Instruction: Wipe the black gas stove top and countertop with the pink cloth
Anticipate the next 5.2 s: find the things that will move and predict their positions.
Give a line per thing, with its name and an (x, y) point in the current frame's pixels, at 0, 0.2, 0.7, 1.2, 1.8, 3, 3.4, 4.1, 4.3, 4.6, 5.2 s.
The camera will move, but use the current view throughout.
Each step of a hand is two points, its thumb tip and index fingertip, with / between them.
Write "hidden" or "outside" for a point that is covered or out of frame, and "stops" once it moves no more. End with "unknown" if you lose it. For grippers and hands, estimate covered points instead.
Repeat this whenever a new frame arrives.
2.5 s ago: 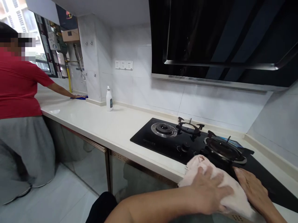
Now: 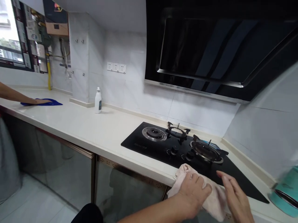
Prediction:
pink cloth: (200, 192) (194, 188) (191, 190) (148, 167) (220, 196) (201, 159) (195, 154) (167, 142) (160, 144) (157, 149) (162, 149)
left hand: (204, 204)/(206, 186) (203, 209)/(203, 190) (126, 154)/(126, 150) (124, 155)/(125, 151) (125, 155)/(126, 150) (126, 155)/(127, 152) (125, 157)/(127, 154) stops
right hand: (222, 176)/(216, 172) (197, 184)/(193, 176) (183, 188)/(186, 173) (141, 175)/(143, 157) (226, 200)/(225, 188) (192, 152)/(194, 149) (186, 147)/(188, 145) (159, 142)/(161, 140) (154, 146)/(153, 143) (153, 150)/(151, 147) (156, 148)/(158, 144)

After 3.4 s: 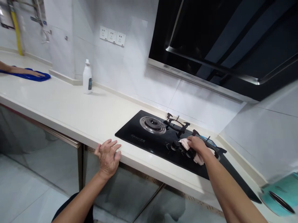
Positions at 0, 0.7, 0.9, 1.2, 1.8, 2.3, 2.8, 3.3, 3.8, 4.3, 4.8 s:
pink cloth: (193, 151) (166, 137) (159, 138) (156, 143) (161, 144) (162, 154) (140, 133) (123, 133) (152, 138) (159, 151) (150, 144)
right hand: (185, 142)/(187, 140) (157, 136)/(159, 134) (152, 140)/(151, 136) (152, 145)/(149, 140) (155, 143)/(157, 137) (154, 154)/(156, 146) (132, 132)/(135, 127) (110, 135)/(115, 128) (144, 138)/(147, 132) (150, 152)/(153, 143) (140, 142)/(145, 135)

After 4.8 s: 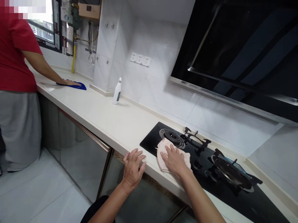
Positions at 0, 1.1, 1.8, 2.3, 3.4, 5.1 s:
pink cloth: (171, 157) (161, 151) (188, 179) (206, 193) (159, 161) (166, 166)
left hand: (143, 162)/(146, 158) (142, 161)/(145, 157) (142, 160)/(145, 157) (143, 160)/(146, 157) (140, 160)/(144, 156) (175, 174)/(172, 165)
right hand: (162, 153)/(166, 147) (154, 150)/(155, 143) (182, 180)/(180, 169) (197, 186)/(198, 176) (150, 163)/(152, 151) unknown

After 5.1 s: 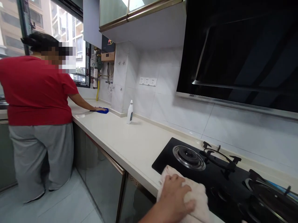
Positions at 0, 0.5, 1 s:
pink cloth: (184, 194) (134, 168) (187, 213)
left hand: (196, 205)/(191, 192) (136, 159)/(136, 158) (193, 213)/(189, 204)

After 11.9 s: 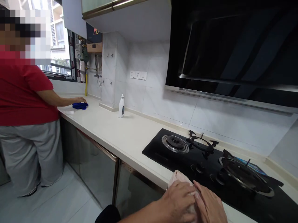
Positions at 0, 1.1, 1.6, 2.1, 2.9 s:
pink cloth: (187, 193) (152, 179) (216, 215) outside (174, 180)
left hand: (198, 218)/(198, 202) (152, 149)/(152, 148) (153, 152)/(152, 149) stops
right hand: (194, 196)/(192, 184) (153, 176)/(155, 167) outside/(226, 209) outside (177, 164)/(177, 163)

